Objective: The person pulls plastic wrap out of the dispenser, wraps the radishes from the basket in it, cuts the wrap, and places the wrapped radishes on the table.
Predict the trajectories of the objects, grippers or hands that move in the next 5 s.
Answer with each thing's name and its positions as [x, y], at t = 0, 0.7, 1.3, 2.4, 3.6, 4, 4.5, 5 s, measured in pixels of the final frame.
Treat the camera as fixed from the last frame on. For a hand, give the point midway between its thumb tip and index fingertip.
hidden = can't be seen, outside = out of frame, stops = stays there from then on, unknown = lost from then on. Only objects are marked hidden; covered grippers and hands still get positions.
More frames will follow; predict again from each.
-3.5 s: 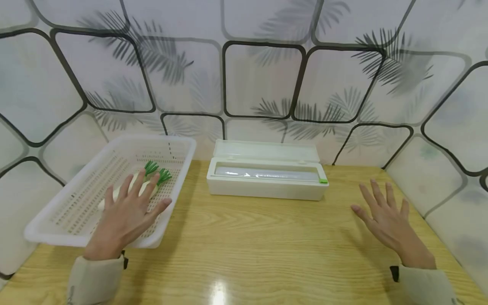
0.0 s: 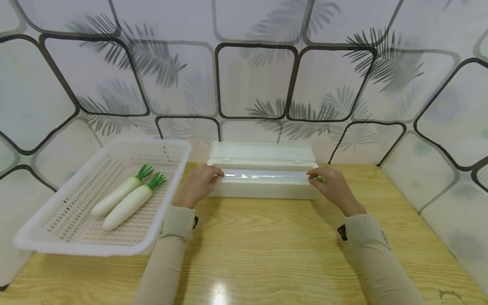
clear plastic wrap sheet: [265, 176] [264, 176] [264, 173] [264, 169] [265, 161] [267, 156] [268, 152] [269, 147]
left hand: [220, 177] [219, 176] [224, 169] [222, 159] [217, 141] [216, 133] [213, 125] [210, 115]
right hand: [308, 178] [308, 175] [305, 172] [309, 162] [317, 147] [322, 141] [328, 131] [335, 121]

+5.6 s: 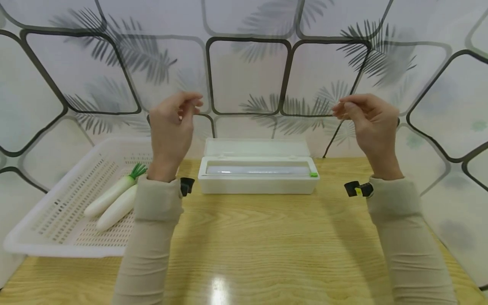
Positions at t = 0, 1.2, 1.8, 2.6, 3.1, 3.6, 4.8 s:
clear plastic wrap sheet: [263, 137] [267, 166] [267, 203] [263, 223] [262, 225] stops
left hand: [198, 98] [202, 168] [204, 238] [212, 273] [213, 276] [215, 270] [199, 265]
right hand: [340, 102] [353, 164] [343, 225] [319, 265] [315, 267] [311, 267] [314, 280]

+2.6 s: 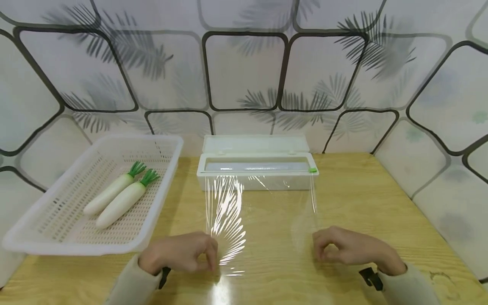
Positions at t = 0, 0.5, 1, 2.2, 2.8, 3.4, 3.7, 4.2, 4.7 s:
left hand: [210, 269] [212, 272] [214, 267] [198, 261] [159, 204] [133, 179] [132, 178] [133, 181] unknown
right hand: [318, 260] [315, 262] [311, 263] [313, 275] [313, 276] [313, 276] [313, 276] [312, 277] [309, 277]

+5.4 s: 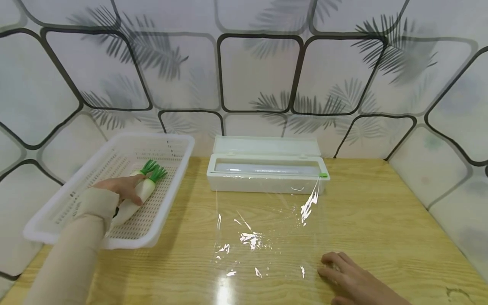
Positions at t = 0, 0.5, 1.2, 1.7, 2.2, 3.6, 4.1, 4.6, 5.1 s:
white radish with green top: [135, 201] [132, 187] [132, 174] [144, 167] [167, 163] [231, 189] [253, 200] [267, 216] [274, 228]
left hand: [143, 190] [140, 179] [141, 163] [154, 156] [176, 154] [234, 186] [253, 201] [268, 215] [279, 230]

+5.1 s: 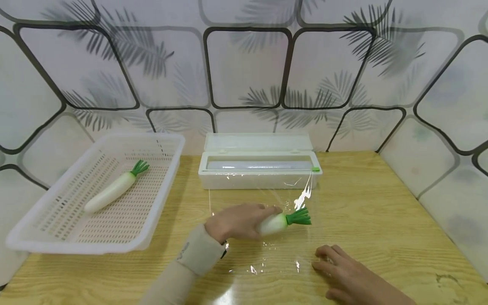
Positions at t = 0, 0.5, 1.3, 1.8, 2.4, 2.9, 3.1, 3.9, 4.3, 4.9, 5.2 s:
white radish with green top: [268, 225] [269, 236] [269, 234] stops
left hand: [272, 226] [276, 238] [269, 232] [269, 232] [263, 225] [234, 244] [221, 260] [214, 263] [215, 254] [214, 264] [215, 251]
right hand: [315, 278] [317, 279] [317, 279] [317, 279] [319, 273] [325, 270] [325, 272] [326, 264] [327, 257] [328, 254] [327, 246]

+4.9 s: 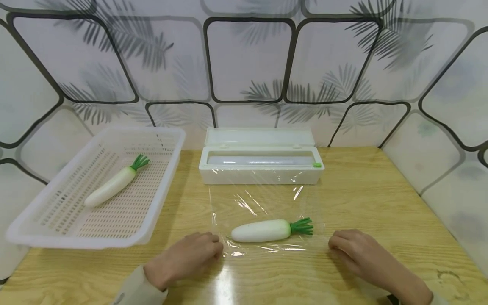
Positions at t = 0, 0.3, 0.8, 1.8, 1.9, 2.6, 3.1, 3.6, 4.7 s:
white radish with green top: [266, 230] [266, 230] [265, 228] [264, 220] [264, 220] [264, 218] [264, 219] [264, 218] [263, 209]
clear plastic wrap sheet: [265, 213] [265, 210] [265, 208] [264, 203] [264, 203] [263, 202] [263, 202] [264, 200] [263, 194]
left hand: [214, 259] [216, 247] [215, 231] [214, 212] [214, 211] [211, 222] [226, 214] [239, 217] [239, 205]
right hand: [329, 251] [329, 243] [326, 227] [318, 205] [316, 204] [306, 208] [305, 205] [292, 219] [291, 206]

